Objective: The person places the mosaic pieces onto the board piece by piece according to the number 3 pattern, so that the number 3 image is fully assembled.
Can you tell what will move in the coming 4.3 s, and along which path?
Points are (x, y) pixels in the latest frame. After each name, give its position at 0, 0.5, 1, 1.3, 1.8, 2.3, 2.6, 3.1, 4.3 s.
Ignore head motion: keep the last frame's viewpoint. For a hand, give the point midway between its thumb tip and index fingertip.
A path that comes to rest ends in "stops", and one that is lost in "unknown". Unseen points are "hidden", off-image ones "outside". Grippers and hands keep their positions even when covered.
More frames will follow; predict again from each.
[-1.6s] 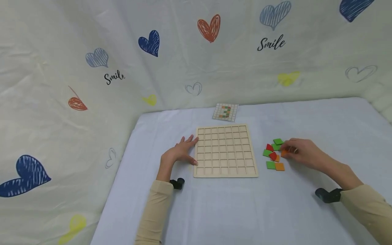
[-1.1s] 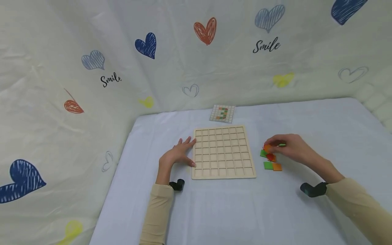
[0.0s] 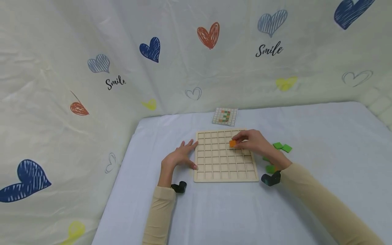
orange square tile: (233, 144) (223, 144) (217, 145) (215, 146) (215, 143) stops
right hand: (239, 144) (228, 145) (222, 146) (221, 146) (221, 144) (221, 140) (219, 140) (220, 140) (264, 146)

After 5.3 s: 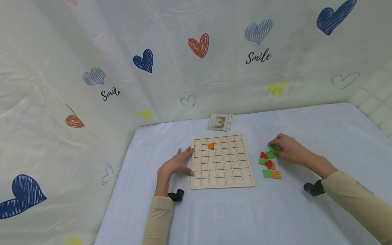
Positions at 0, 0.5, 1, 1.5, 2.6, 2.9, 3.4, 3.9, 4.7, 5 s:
green square tile: (273, 148) (272, 147) (259, 145) (248, 144) (226, 144) (221, 144) (217, 145) stops
right hand: (278, 150) (276, 147) (265, 145) (254, 144) (231, 144) (227, 143) (223, 144) (223, 145) (225, 145) (233, 144)

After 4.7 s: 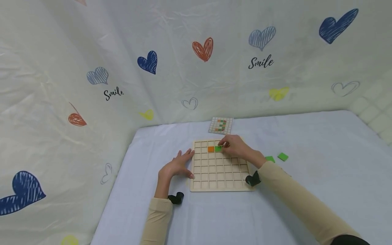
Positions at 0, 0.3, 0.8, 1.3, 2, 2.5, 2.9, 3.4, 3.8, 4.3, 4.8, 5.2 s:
red quarter-circle tile: hidden hidden hidden hidden (261, 157) (253, 154) (244, 152) (234, 149) (230, 148) (225, 148) stops
right hand: (226, 148) (234, 147) (249, 151) (265, 158) (266, 160) (258, 154) (248, 151) (239, 148) (234, 146) stops

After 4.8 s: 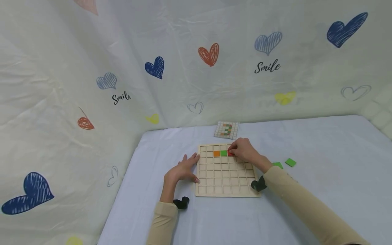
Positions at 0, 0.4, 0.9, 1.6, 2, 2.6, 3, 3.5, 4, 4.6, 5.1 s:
green square tile: (269, 172) (269, 172) (269, 172) (269, 172) (270, 172) (265, 166) (256, 162) (243, 159) (234, 159) stops
right hand: (235, 151) (237, 151) (247, 156) (265, 167) (272, 174) (267, 168) (261, 163) (249, 159) (239, 158) (238, 160) (237, 161)

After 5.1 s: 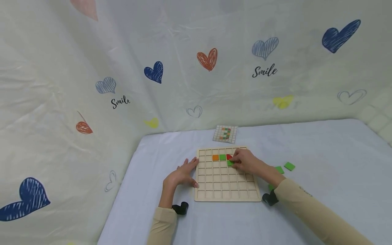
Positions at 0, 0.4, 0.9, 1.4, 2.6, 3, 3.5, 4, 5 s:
orange square tile: (280, 183) (280, 183) (280, 183) (280, 183) hidden (278, 180) (279, 176) (272, 170) (242, 166)
right hand: (236, 165) (237, 163) (253, 164) (275, 175) (279, 178) (284, 183) (285, 179) (276, 172) (247, 165)

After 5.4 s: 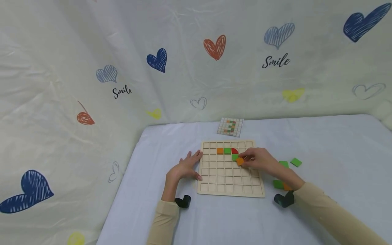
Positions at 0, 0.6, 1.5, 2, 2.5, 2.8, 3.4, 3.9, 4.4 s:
right hand: (246, 161) (243, 162) (240, 166) (240, 165) (249, 165) (255, 165) (270, 169) (281, 171) (287, 168)

